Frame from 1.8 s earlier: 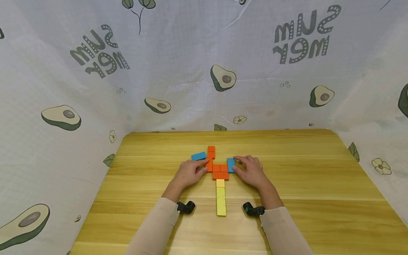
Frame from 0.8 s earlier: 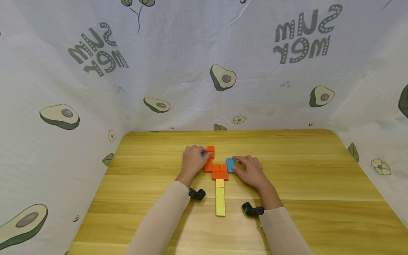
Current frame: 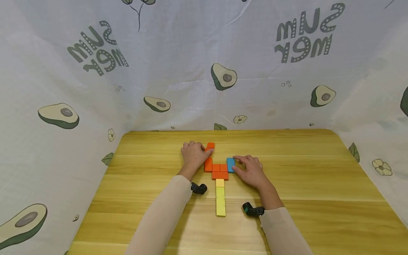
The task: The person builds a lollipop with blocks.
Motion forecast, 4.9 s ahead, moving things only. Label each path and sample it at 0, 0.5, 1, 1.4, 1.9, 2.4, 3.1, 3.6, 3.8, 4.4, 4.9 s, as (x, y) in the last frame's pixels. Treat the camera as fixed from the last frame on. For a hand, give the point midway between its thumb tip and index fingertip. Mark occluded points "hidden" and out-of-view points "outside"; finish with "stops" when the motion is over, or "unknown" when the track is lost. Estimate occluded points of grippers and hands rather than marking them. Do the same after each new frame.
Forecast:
small orange square block: (210, 151) (207, 150) (212, 151) (217, 155) (219, 158) (223, 160) stops
left hand: (216, 151) (214, 151) (219, 153) (225, 155) (226, 157) (230, 159) (230, 159) (222, 150) (219, 147) stops

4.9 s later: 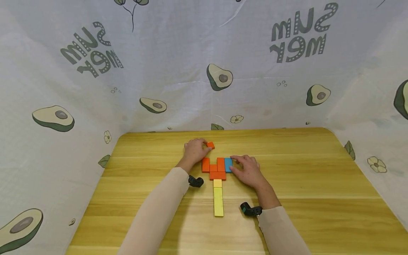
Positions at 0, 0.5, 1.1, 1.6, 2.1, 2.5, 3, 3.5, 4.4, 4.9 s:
small orange square block: (210, 145) (213, 150) (214, 158) stops
blue rectangular block: (193, 157) (193, 157) (193, 157) (193, 157) (193, 157) (193, 157) (193, 157) (194, 157) (204, 152) (218, 152)
left hand: (217, 146) (219, 151) (220, 159) (220, 162) (216, 157) (206, 154) (199, 160) (197, 161) (207, 154) (221, 152)

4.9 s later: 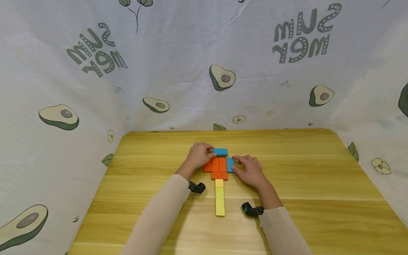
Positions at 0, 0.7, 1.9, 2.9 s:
left hand: (223, 152) (221, 152) (212, 163) (214, 164)

